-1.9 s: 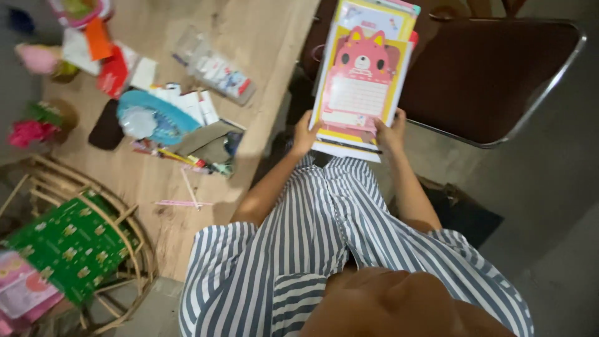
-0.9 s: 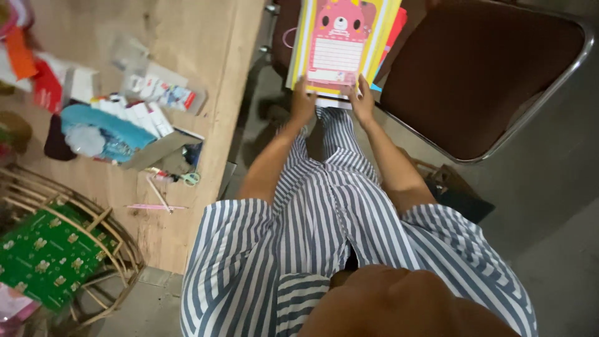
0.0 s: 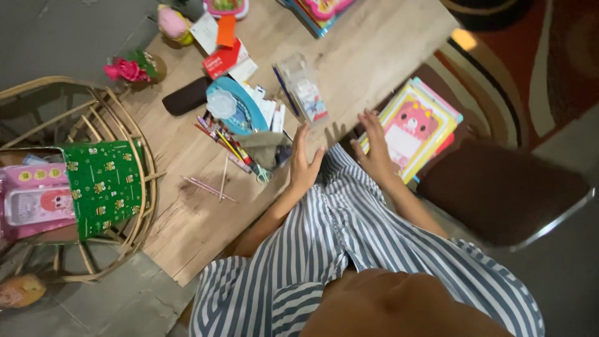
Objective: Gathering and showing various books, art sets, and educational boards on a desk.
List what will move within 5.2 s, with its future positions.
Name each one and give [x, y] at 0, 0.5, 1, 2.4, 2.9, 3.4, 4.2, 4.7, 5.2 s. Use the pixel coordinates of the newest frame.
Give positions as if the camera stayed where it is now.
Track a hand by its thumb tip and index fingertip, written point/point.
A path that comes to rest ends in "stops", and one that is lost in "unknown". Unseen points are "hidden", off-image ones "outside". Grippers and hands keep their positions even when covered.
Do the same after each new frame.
pink magnetic drawing board: [324, 7] [324, 7] outside [418, 138] [398, 134] [404, 125] [406, 120] stops
left hand: [321, 146]/[305, 125] [337, 11]/outside outside [395, 150]/[391, 137] [382, 138]/[374, 128] [388, 138]/[382, 131] [324, 132]/[314, 107] [338, 19]/outside outside
right hand: [351, 144]/[359, 116] outside outside [437, 173]/[437, 167] [407, 164]/[409, 161] [403, 156]/[412, 151] [353, 125]/[352, 105] outside outside

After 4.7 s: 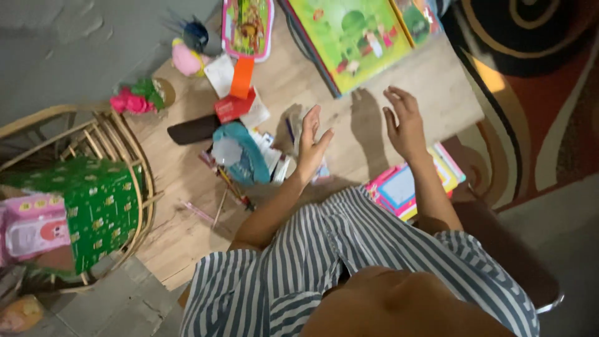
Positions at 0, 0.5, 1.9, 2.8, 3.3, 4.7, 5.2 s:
green sound book with mosque cover: [360, 33] [363, 13] [389, 217] [359, 207] [368, 209] [400, 206] [400, 206]
colorful 150-piece art set box: [304, 37] [304, 37] [304, 37] [304, 37] [304, 37] [304, 37] [362, 61]
left hand: [331, 132]/[317, 107] [336, 88]/[315, 68] [338, 238]/[338, 217] [333, 212]/[330, 199] [342, 233]/[338, 214] [320, 138]/[311, 120] [325, 121]/[313, 114]
right hand: [385, 110]/[385, 92] [404, 42]/[440, 6] [405, 254]/[410, 246] [369, 231]/[378, 228] [367, 239]/[384, 234] [415, 97]/[436, 73] [435, 80]/[456, 59]

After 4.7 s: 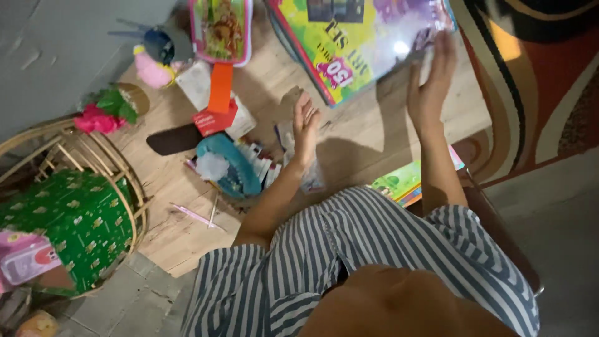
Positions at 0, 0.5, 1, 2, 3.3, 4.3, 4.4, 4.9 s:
colorful 150-piece art set box: [365, 28] [356, 27] [361, 49] [366, 268] [329, 235] [347, 299] stops
clear plastic case with label: [304, 168] [304, 168] [304, 168] [304, 168] [304, 168] [259, 242] [259, 234] [217, 278]
left hand: [317, 113]/[306, 94] [322, 94]/[309, 87] [331, 106]/[317, 98] [317, 270]/[310, 251] [298, 250]/[287, 238] [254, 285]/[236, 272] [256, 282]/[239, 269] [216, 281]/[204, 277]
right hand: [416, 61]/[438, 33] [437, 41]/[460, 14] [438, 80]/[456, 63] [376, 304]/[385, 288] [337, 247]/[352, 237] [269, 253]/[275, 242] [267, 245]/[275, 232] [228, 281]/[214, 279]

